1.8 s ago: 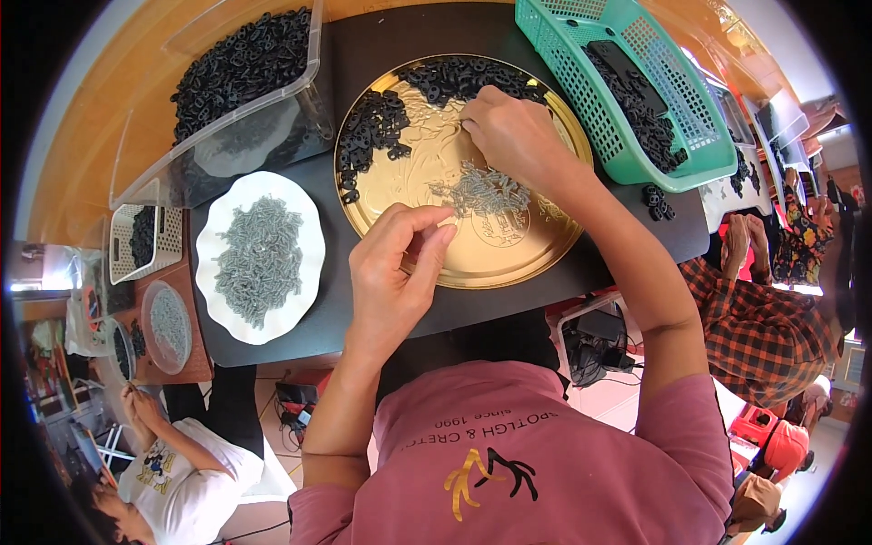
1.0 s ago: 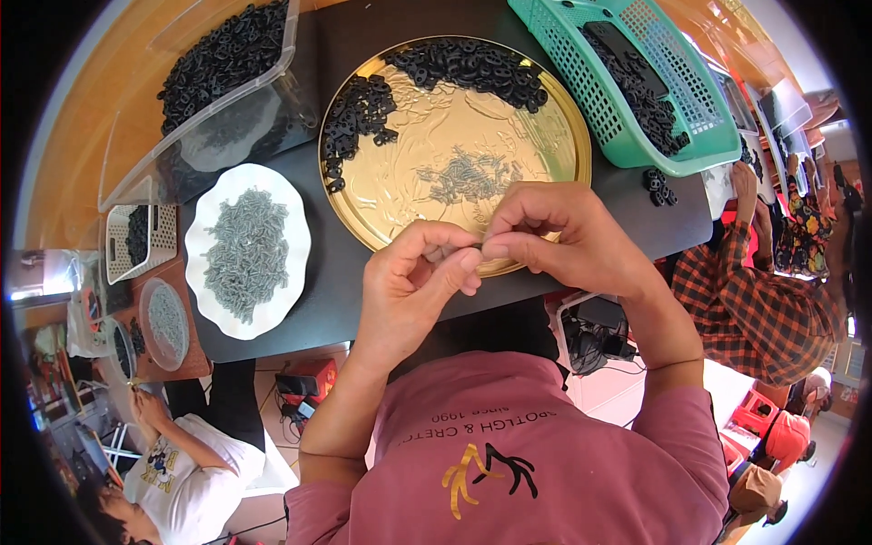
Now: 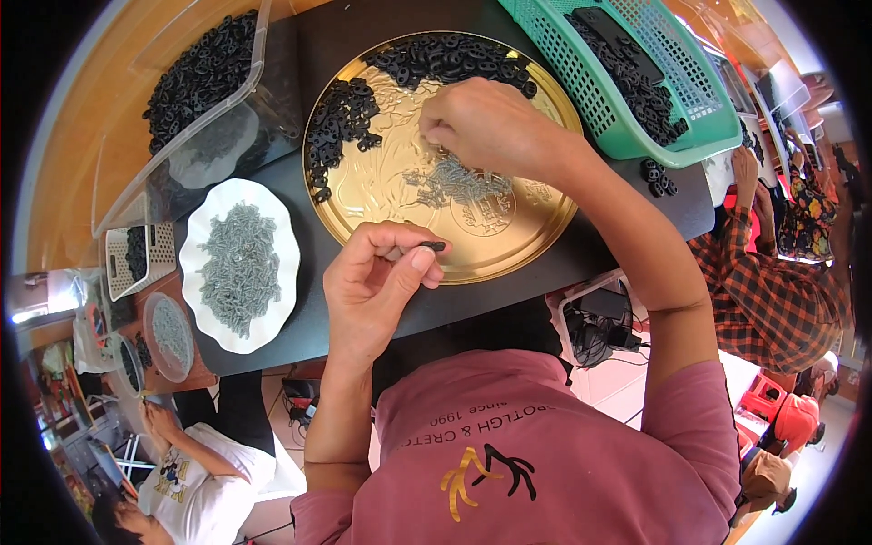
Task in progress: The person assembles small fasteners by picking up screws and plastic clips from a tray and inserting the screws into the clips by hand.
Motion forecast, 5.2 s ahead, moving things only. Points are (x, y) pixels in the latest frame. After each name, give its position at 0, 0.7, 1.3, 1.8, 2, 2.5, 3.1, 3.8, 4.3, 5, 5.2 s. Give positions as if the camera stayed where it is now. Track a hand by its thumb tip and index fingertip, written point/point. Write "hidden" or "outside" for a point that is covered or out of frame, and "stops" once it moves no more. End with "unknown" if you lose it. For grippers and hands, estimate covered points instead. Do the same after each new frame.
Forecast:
small black plastic clip: (432, 247) (439, 247) (441, 247) (422, 238) (414, 234) (419, 220) (432, 211) (432, 210) (441, 207) stops
small silver metal screw: hidden hidden hidden hidden hidden (447, 118) (441, 203) (438, 207) (442, 205) (447, 202) (450, 204)
left hand: (424, 254)/(424, 241) (427, 254)/(427, 240) (429, 255)/(428, 241) (414, 245)/(415, 233) (405, 239)/(407, 228) (406, 224)/(407, 210) (433, 224)/(424, 206) (432, 222)/(425, 206) (442, 215)/(440, 210) (435, 210)/(435, 197) (441, 213)/(439, 202)
right hand: (448, 129)/(452, 128) (449, 133)/(453, 127) (446, 128)/(455, 124) (444, 124)/(442, 117) (446, 120)/(436, 113) (457, 126)/(459, 124) (448, 193)/(445, 196) (446, 201)/(454, 194) (449, 201)/(460, 198) (464, 201)/(467, 196) (463, 204)/(465, 199)

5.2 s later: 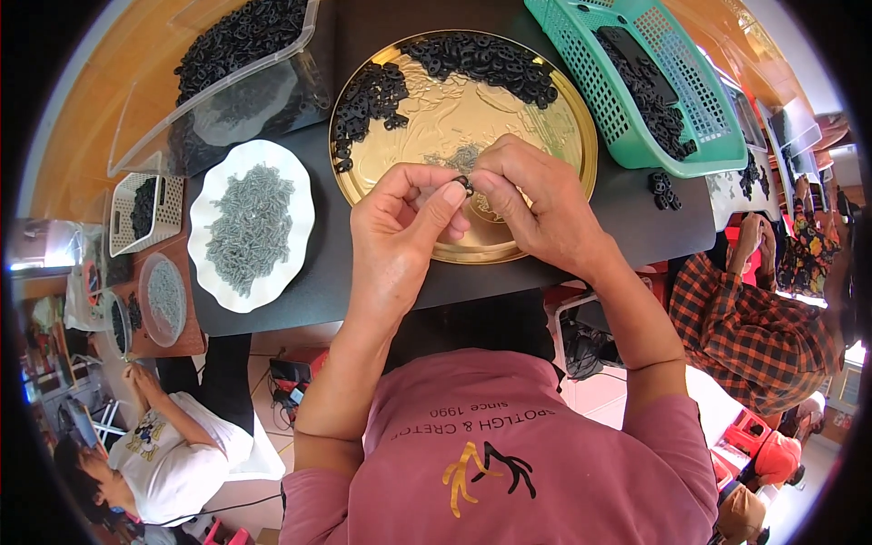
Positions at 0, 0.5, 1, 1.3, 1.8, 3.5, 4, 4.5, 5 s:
small black plastic clip: (462, 184) (461, 179) (446, 186) (444, 189) (443, 190) (434, 176) (433, 175) (446, 183) (456, 176)
black oval plastic clip shell: hidden hidden hidden hidden (429, 89) (475, 153) (475, 145) (477, 145) (482, 154)
small silver metal screw: (467, 184) (466, 179) hidden hidden hidden (442, 174) (442, 174) (457, 180) hidden
left hand: (459, 191)/(457, 181) (458, 185)/(456, 177) (442, 191)/(442, 180) (438, 193)/(439, 184) (438, 196)/(438, 185) (423, 180)/(432, 163) (423, 180)/(431, 163) (439, 188)/(443, 171) (445, 181)/(448, 169)
right hand: (480, 185)/(482, 182) (477, 184)/(480, 178) (485, 109)/(476, 95) (462, 91)/(445, 68) (438, 83)/(446, 78) (478, 167)/(476, 142) (484, 159)/(473, 142) (491, 161)/(481, 135) (500, 163)/(489, 144)

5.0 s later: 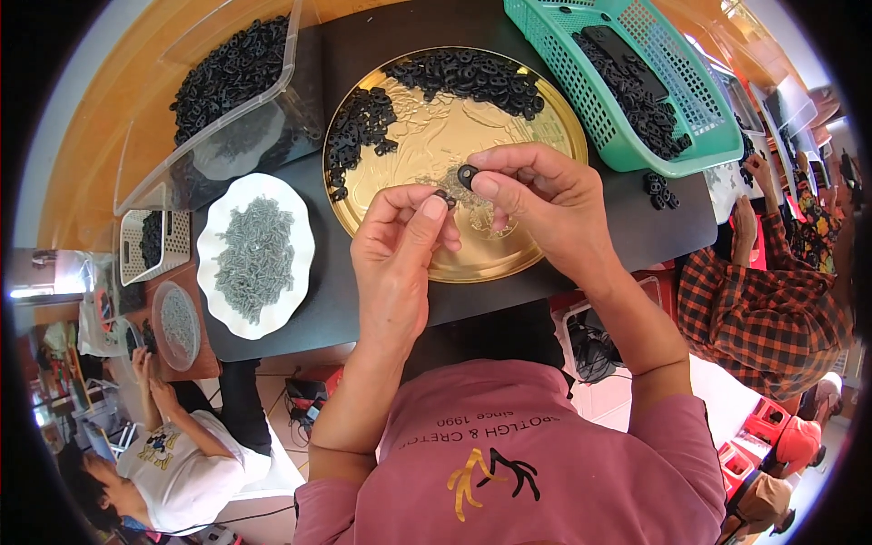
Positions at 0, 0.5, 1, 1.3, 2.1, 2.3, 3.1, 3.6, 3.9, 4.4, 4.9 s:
black oval plastic clip shell: (467, 176) (462, 177) (462, 178) (458, 183) (488, 169) (474, 178) (456, 184) (448, 188) (448, 187) (442, 190) (438, 193)
right hand: (484, 183)/(474, 165) (483, 181)/(473, 168) (481, 184)/(470, 167) (473, 190)/(462, 165) (494, 183)/(477, 155) (490, 186)/(472, 162) (472, 197)/(465, 170) (468, 200)/(458, 176) (467, 197)/(455, 176) (460, 201)/(453, 183) (459, 199)/(451, 182)

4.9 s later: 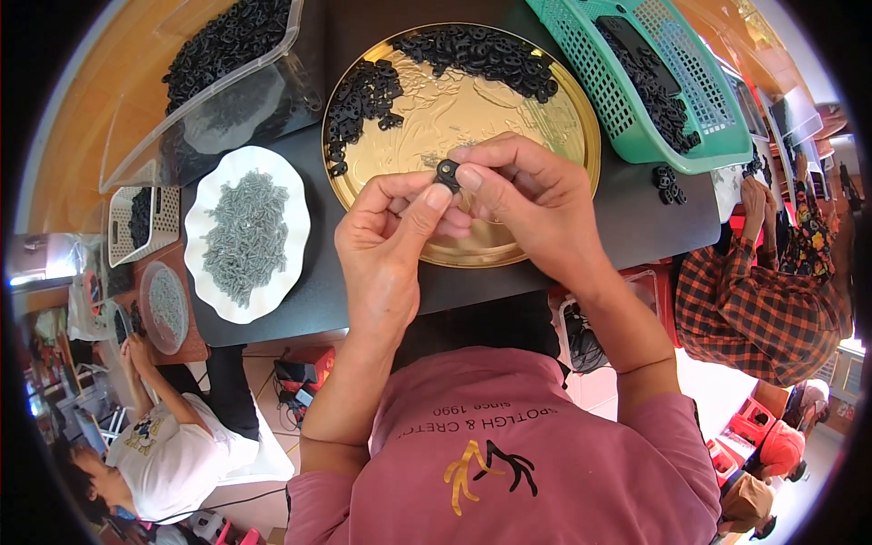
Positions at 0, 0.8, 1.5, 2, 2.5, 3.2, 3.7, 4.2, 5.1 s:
small black plastic clip: (446, 183) (456, 216) (441, 219) (444, 222) (574, 112) hidden hidden hidden hidden
black oval plastic clip shell: (448, 172) (453, 209) (441, 216) (444, 221) (574, 112) hidden hidden hidden hidden
pile of black plastic clips: (480, 53) (480, 53) (480, 53) (480, 53) (480, 53) (480, 53) (466, 50) (446, 65) (457, 61)
left hand: (434, 193)/(432, 178) (481, 229)/(459, 190) (465, 227)/(447, 201) (467, 231)/(446, 209) (467, 235)/(454, 197) (459, 229)/(460, 214) (462, 230)/(461, 217) stops
right hand: (471, 179)/(463, 160) (476, 190)/(470, 209) (465, 205)/(471, 223) (465, 206)/(473, 227) (595, 130)/(594, 124) (513, 98)/(507, 86) (422, 44)/(414, 32) (432, 52)/(424, 46) (478, 36)/(456, 32)

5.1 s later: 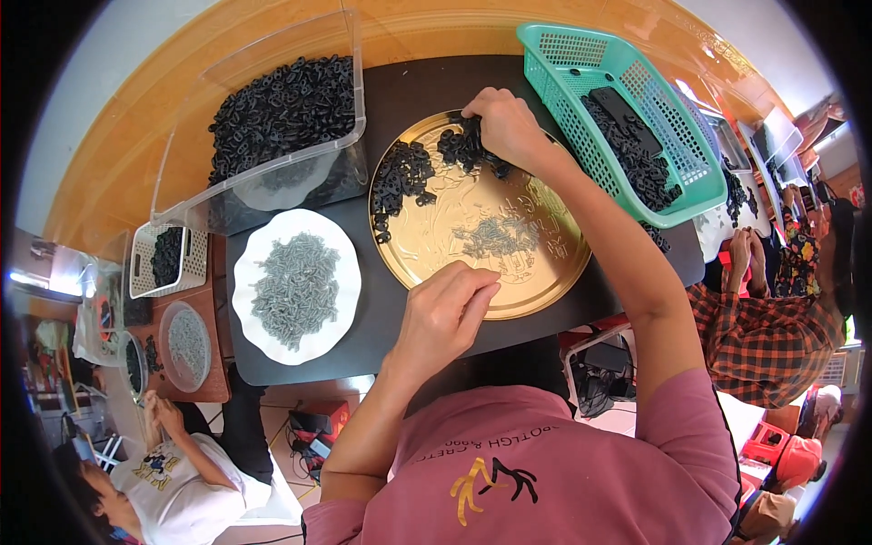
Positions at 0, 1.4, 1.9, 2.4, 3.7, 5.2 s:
small black plastic clip: hidden hidden hidden hidden (462, 207) (503, 270)
pile of black plastic clips: (477, 144) (489, 153) (496, 157) stops
right hand: (492, 119)/(473, 115) (505, 120)/(489, 110) (500, 122)/(491, 116) (507, 130)/(500, 129) (476, 214)/(479, 212) (515, 274)/(516, 265)

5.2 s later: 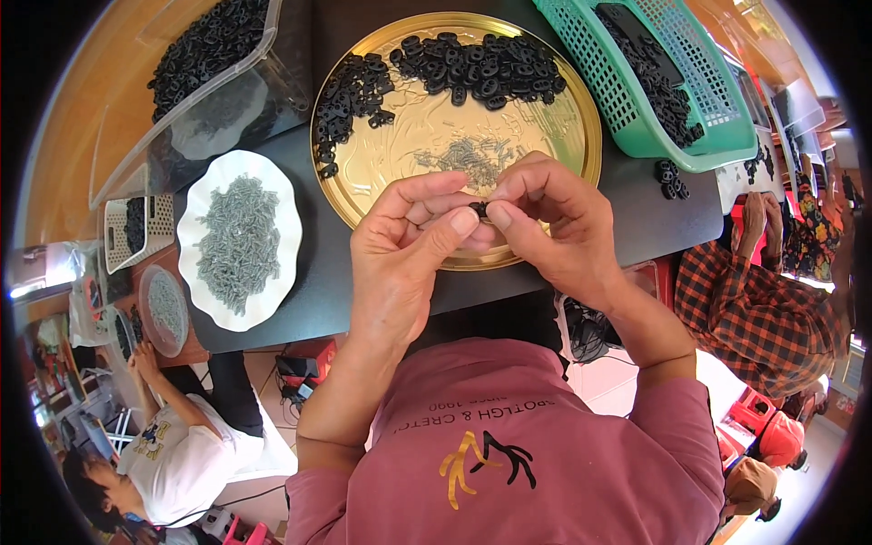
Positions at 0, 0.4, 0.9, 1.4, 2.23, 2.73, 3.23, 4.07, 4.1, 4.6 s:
small black plastic clip: (478, 210) (458, 217) (436, 208) (424, 197) (467, 198) (473, 199) (471, 199) (465, 198) (466, 197) (473, 194)
left hand: (465, 217)/(462, 183) (440, 221)/(446, 206) (426, 216)/(427, 199) (415, 204)/(417, 188) (460, 209)/(457, 193) (469, 211)/(465, 195) (468, 210)/(464, 194) (467, 208)/(461, 197) (467, 207)/(462, 196) (467, 203)/(468, 188)
right hand: (494, 215)/(496, 203) (488, 200)/(487, 195) (461, 122)/(470, 117) (459, 122)/(456, 111) (492, 185)/(485, 181) (496, 191)/(491, 187) (491, 193)/(492, 189) (483, 193)/(481, 194) (482, 193)/(482, 195) (509, 187)/(508, 182)

